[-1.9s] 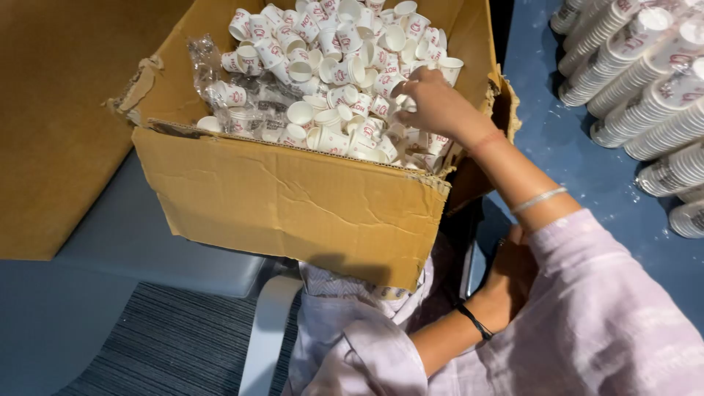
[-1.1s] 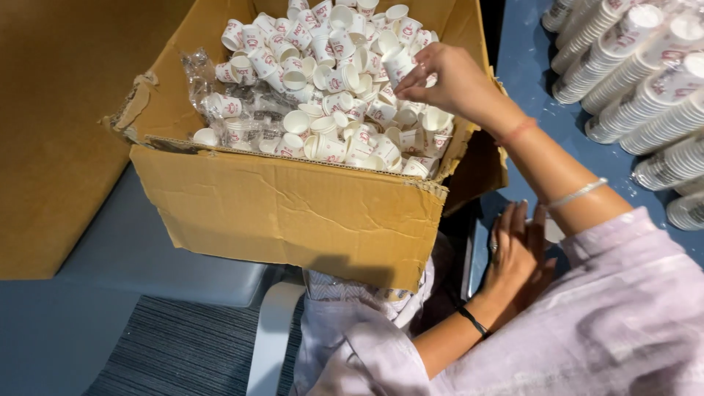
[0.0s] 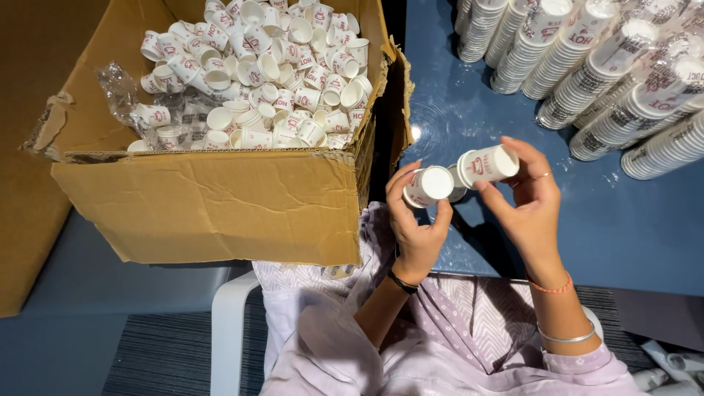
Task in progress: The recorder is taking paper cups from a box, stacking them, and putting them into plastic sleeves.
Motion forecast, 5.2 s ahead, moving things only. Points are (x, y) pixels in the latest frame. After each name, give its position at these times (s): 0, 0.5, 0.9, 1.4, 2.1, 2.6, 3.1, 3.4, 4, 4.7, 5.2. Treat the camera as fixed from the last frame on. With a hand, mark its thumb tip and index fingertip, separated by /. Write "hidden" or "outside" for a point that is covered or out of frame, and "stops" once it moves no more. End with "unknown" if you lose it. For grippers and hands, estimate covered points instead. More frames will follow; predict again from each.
white paper cup with red print: (488, 165) (455, 180) (482, 150) (466, 171) hidden hidden hidden hidden hidden hidden hidden
white paper cup with red print: (429, 185) (437, 193) (430, 174) (444, 169) (464, 175) stops
bunch of white paper cups: hidden hidden hidden hidden hidden hidden hidden hidden hidden (222, 81) (365, 183)
white paper cup with red print: hidden hidden hidden hidden hidden hidden hidden hidden hidden (254, 87) (384, 209)
left hand: (446, 197)/(414, 170) (457, 196)/(424, 170) (443, 187)/(414, 164) (460, 183)/(429, 152) (460, 186)/(431, 146) (267, 131)/(230, 85) (259, 130)/(237, 108) (252, 124)/(247, 123) (253, 138)/(255, 126) (214, 87)/(218, 76) (347, 189)/(358, 176)
right hand: (481, 181)/(509, 139) (461, 199)/(476, 158) (486, 169)/(503, 147) (486, 172)/(484, 150) (502, 181)/(481, 139) (515, 175)/(510, 133) (518, 172)/(515, 139) (518, 172)/(515, 139) (519, 173)/(517, 142) (531, 172)/(537, 149) (389, 243)/(414, 213)

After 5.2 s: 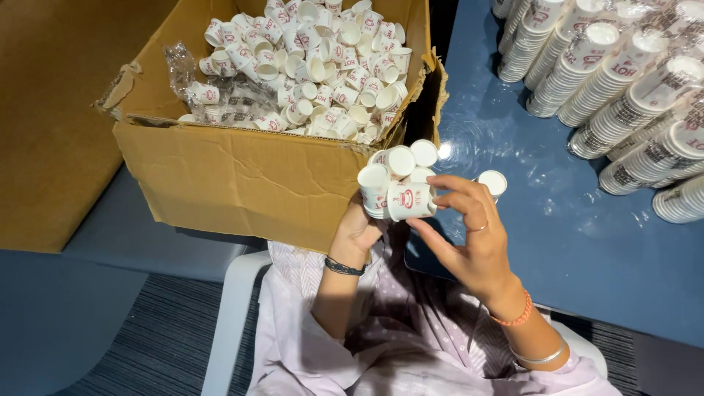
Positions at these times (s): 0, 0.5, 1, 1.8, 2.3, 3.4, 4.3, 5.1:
bunch of white paper cups: (394, 178) (404, 194) (399, 200) (413, 225) (411, 220) (411, 223) (414, 229) (422, 222)
white paper cup with red print: (410, 200) (484, 179) (496, 183) hidden hidden hidden hidden hidden
left hand: (376, 181)/(388, 171) (385, 197)/(395, 186) (378, 206)/(391, 195) (392, 222)/(412, 219) (385, 221)/(402, 218) (391, 219)/(404, 213) (403, 221)/(418, 217) (412, 223)/(420, 211)
right hand: (412, 226)/(440, 200) (487, 201)/(498, 181) (497, 193)/(501, 168) (484, 204)/(489, 174) (483, 210)/(484, 177) (448, 249)/(450, 218) (454, 236)/(452, 200) (518, 198)/(526, 178)

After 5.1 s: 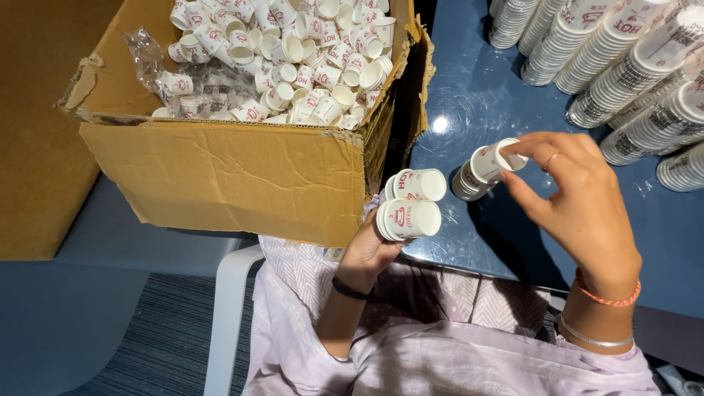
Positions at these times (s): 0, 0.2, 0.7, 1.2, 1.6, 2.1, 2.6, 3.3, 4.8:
bunch of white paper cups: (411, 205) (412, 204) (405, 204) (409, 205) (414, 217) (417, 214) (415, 229) (411, 219) hidden
left hand: (400, 206)/(409, 193) (410, 215)/(415, 194) (401, 204)/(410, 191) (399, 209)/(406, 199) (414, 230)/(421, 210) (410, 223)/(415, 208) (416, 241)/(429, 204) (415, 222)/(421, 208) (284, 24)/(286, 5)
right hand: (507, 176)/(514, 154) (460, 217)/(467, 175) (475, 214)/(488, 185) (494, 172)/(499, 147) (461, 212)/(460, 189) (515, 170)/(508, 146) (496, 197)/(492, 172) (459, 220)/(471, 181) (523, 160)/(546, 122)

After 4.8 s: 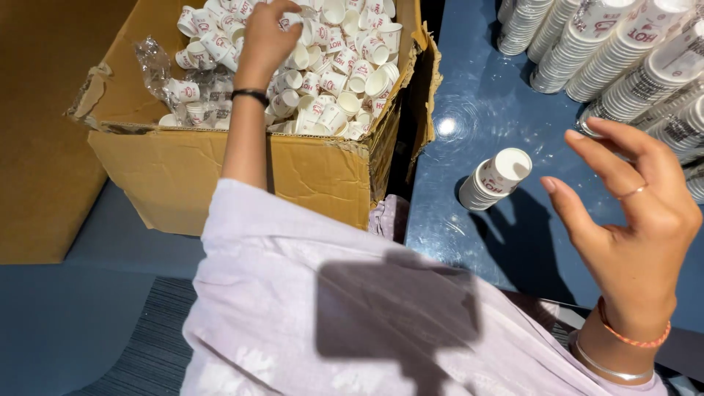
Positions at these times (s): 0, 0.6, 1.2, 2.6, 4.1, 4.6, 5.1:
bunch of white paper cups: hidden hidden hidden hidden (414, 231) (394, 220) (408, 227)
white paper cup with red print: hidden hidden hidden hidden hidden (544, 221) (527, 151)
left hand: (296, 29)/(299, 10) (295, 106)/(299, 47) (287, 88)/(289, 53) (302, 84)/(297, 73) (409, 253)/(414, 195) (387, 238)/(391, 189) (400, 240)/(405, 200)
right hand: (545, 180)/(572, 143) (542, 158)/(574, 122) (564, 148)/(601, 117) (612, 158)/(669, 110) (429, 272)/(451, 208) (512, 252)/(538, 196) (512, 167)/(538, 126)

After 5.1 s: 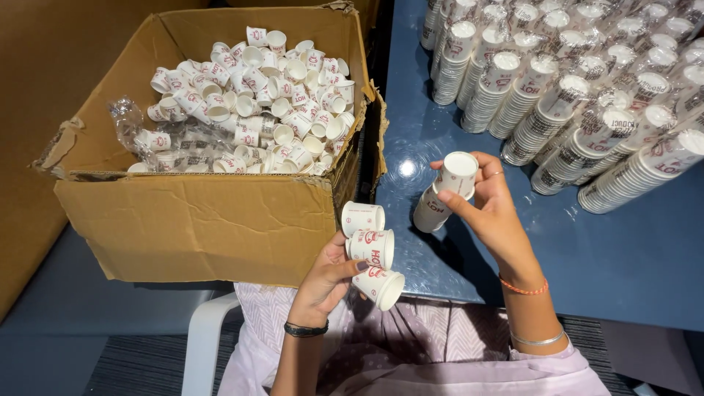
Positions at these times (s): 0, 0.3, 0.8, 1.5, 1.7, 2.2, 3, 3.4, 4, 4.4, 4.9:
bunch of white paper cups: (371, 253) (376, 258) (395, 287) (388, 283) (391, 282) (398, 294) (406, 300) (406, 304) (406, 300) (404, 295) (388, 254)
white paper cup with red print: (455, 178) (448, 187) (445, 190) hidden hidden hidden hidden hidden hidden hidden hidden
white paper cup with red print: hidden hidden hidden (435, 208) (456, 185) (450, 192) (442, 192) (442, 192) hidden hidden hidden
white paper cup with red print: hidden hidden hidden hidden hidden hidden hidden (406, 271) (450, 181) (445, 193) (445, 193)
left hand: (365, 265)/(366, 229) (368, 267)/(372, 230) (372, 288)/(406, 254) (371, 274)/(394, 237) (376, 274)/(396, 244) (385, 287)/(406, 257) (394, 295)/(412, 262) (395, 295)/(409, 257) (392, 290)/(409, 260) (392, 287)/(407, 256) (373, 252)/(373, 231)
right hand: (446, 191)/(461, 158) (429, 208)/(469, 151) (415, 266)/(398, 248) (434, 229)/(431, 208) (464, 191)/(466, 173) (470, 173)/(463, 167) (414, 239)/(430, 197) (400, 290)/(393, 253) (448, 195)/(467, 177) (460, 291)/(459, 237) (410, 294)/(391, 258)

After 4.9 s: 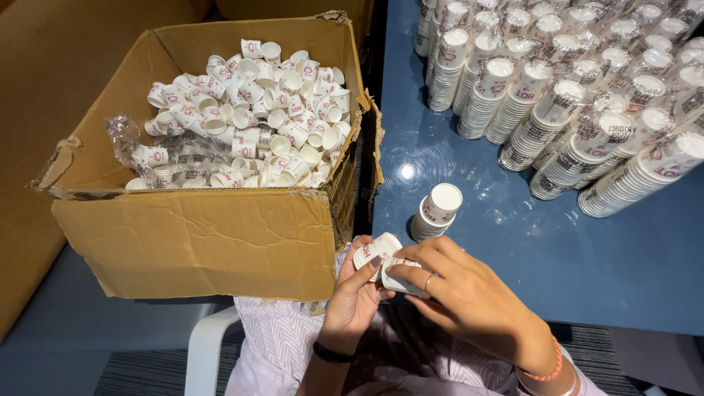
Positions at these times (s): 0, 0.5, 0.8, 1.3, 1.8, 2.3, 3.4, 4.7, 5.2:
bunch of white paper cups: (387, 264) (381, 265) (370, 261) (370, 269) (375, 269) (369, 258) (373, 258) (370, 258) (383, 272)
white paper cup with red print: hidden hidden (408, 266) (455, 202) (442, 203) (442, 205) hidden hidden hidden
white paper cup with red print: hidden hidden (375, 270) (380, 282) (386, 281) (399, 275) (452, 195) hidden hidden
left hand: (373, 262)/(371, 240) (381, 291)/(368, 235) (364, 281)/(353, 234) (358, 288)/(352, 240) (366, 287)/(358, 241) (366, 273)/(358, 240) (361, 277)/(364, 238) (365, 277)/(374, 243) (361, 289)/(381, 246)
right hand: (410, 307)/(389, 270) (403, 306)/(389, 262) (414, 292)/(398, 247) (445, 225)/(465, 163) (431, 230)/(444, 173) (400, 300)/(386, 263) (448, 214)/(463, 171) (449, 210)/(457, 177) (396, 298)/(393, 244)

